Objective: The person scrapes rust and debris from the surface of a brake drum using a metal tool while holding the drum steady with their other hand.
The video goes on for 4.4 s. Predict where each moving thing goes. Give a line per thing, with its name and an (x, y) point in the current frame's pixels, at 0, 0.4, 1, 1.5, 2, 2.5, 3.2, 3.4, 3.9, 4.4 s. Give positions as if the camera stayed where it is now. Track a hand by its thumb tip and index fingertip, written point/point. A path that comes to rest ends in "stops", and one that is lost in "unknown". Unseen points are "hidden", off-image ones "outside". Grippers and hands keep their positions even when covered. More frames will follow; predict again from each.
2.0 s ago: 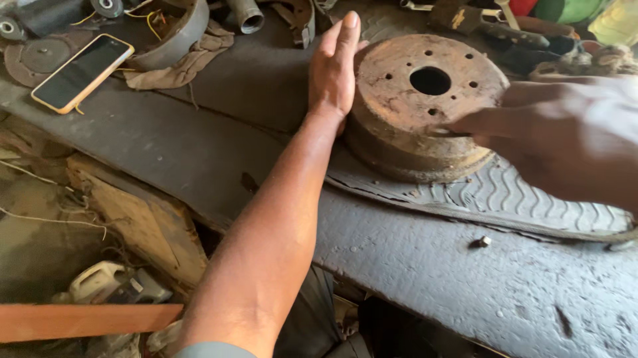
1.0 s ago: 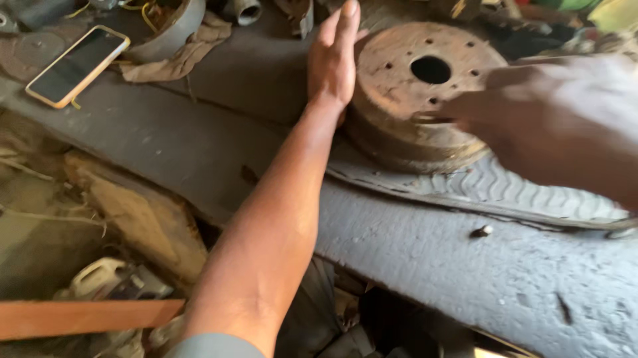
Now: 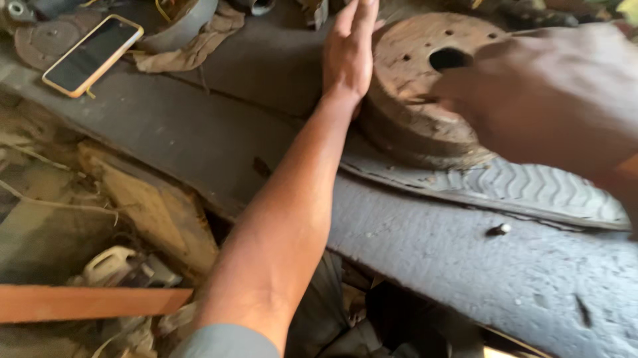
flat dark metal scraper blade: (423, 100) (398, 88) (387, 66) (395, 87) (402, 85) (416, 91) (408, 89) (388, 70) (409, 77) (387, 54)
left hand: (363, 0)/outside (362, 6)/outside outside outside (357, 2)/outside outside (362, 6)/outside (351, 9)/outside stops
right hand: (452, 103)/(459, 107) (426, 84)/(432, 83) (424, 70)/(409, 68) (430, 83)/(430, 89) (442, 87)/(463, 88) (440, 83)/(446, 85) (436, 71)/(450, 85) (421, 58)/(435, 69) (434, 74)/(447, 86) (434, 58)/(434, 60)

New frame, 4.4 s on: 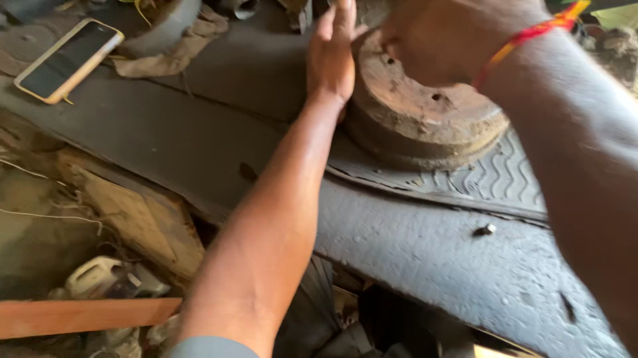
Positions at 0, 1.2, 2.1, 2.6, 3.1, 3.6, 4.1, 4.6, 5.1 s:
flat dark metal scraper blade: (379, 49) (394, 40) (463, 37) (476, 108) (420, 49) (432, 91) (408, 24) (390, 30) (486, 90)
right hand: (428, 52)/(427, 54) (405, 44)/(402, 41) (464, 51)/(471, 35) (502, 106)/(505, 97) (439, 52)/(437, 46) (443, 92)/(446, 86) (426, 33)/(427, 20) (405, 38)/(405, 28) (506, 81)/(501, 74)

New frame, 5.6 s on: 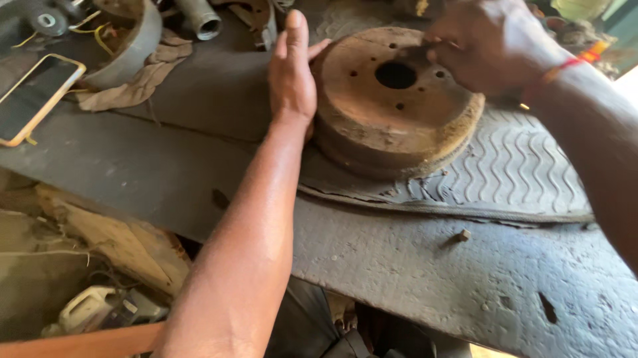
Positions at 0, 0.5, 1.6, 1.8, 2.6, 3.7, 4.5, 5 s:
flat dark metal scraper blade: (419, 50) (466, 95) (511, 123) (483, 106) (499, 102) (532, 96) (438, 31) (470, 45)
left hand: (291, 24)/(297, 16) (291, 21)/(299, 18) (289, 25)/(298, 18) (288, 25)/(299, 18) (288, 27)/(305, 15) (275, 19)/(283, 14) (277, 21)/(283, 15) (281, 20)/(288, 16)
right hand: (433, 55)/(427, 45) (481, 87)/(485, 83) (453, 47)/(465, 41) (426, 35)/(442, 29) (424, 33)/(426, 24) (377, 79)/(382, 67) (458, 37)/(459, 25) (489, 50)/(479, 28)

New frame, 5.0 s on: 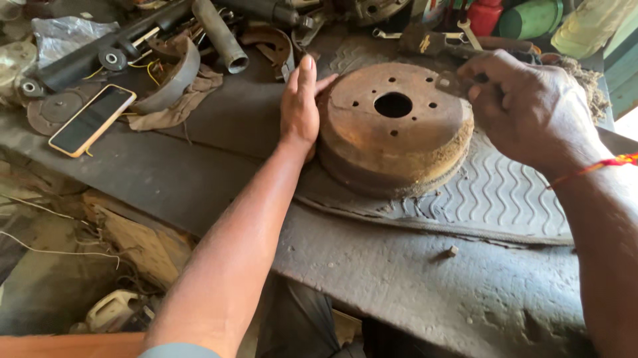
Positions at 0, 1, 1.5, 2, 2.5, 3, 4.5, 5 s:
flat dark metal scraper blade: (459, 85) (438, 125) (581, 117) (584, 112) (540, 103) (509, 86) (497, 88) (497, 109)
right hand: (474, 89)/(467, 71) (443, 129)/(446, 121) (430, 125)/(434, 128) (416, 124)/(410, 119) (384, 112)/(385, 109) (376, 98)/(390, 98) (370, 109)/(384, 110) (362, 121)/(367, 116)

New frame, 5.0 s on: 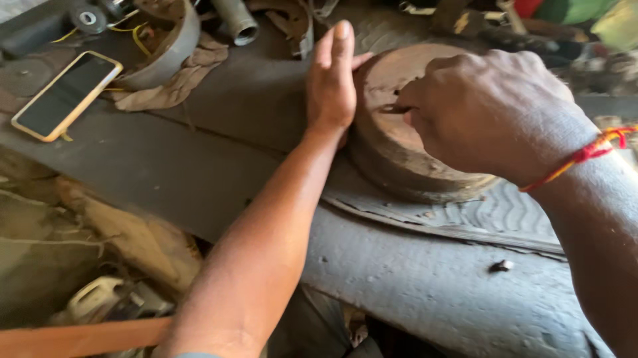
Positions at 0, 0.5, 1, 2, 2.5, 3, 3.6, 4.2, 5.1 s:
flat dark metal scraper blade: (593, 105) (586, 74) (579, 101) outside outside (583, 68) outside outside outside
left hand: (337, 32)/(341, 22) (338, 32)/(341, 23) (339, 30)/(343, 27) outside outside outside outside outside outside
right hand: (409, 109)/(411, 103) (417, 78)/(418, 75) (569, 116)/(576, 98) (539, 139)/(534, 119) (562, 101)/(572, 79) (587, 85)/(592, 67) (564, 99)/(554, 88) (569, 104)/(554, 98) (567, 97)/(558, 86)

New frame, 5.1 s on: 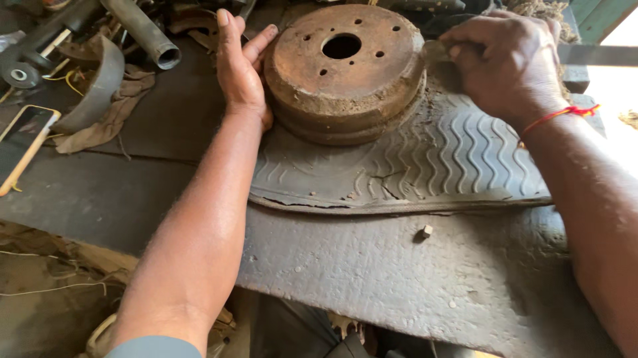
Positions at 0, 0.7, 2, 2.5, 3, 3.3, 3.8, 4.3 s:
flat dark metal scraper blade: (574, 55) (565, 48) (562, 52) (558, 46) (554, 49) (560, 46) (584, 47) (571, 51)
right hand: (453, 55)/(443, 47) (452, 54)/(438, 44) (445, 49)/(438, 43) (446, 56)/(436, 54) (436, 62)/(426, 63) (438, 63)/(427, 61) (459, 51)/(451, 44) (441, 61)/(444, 47)

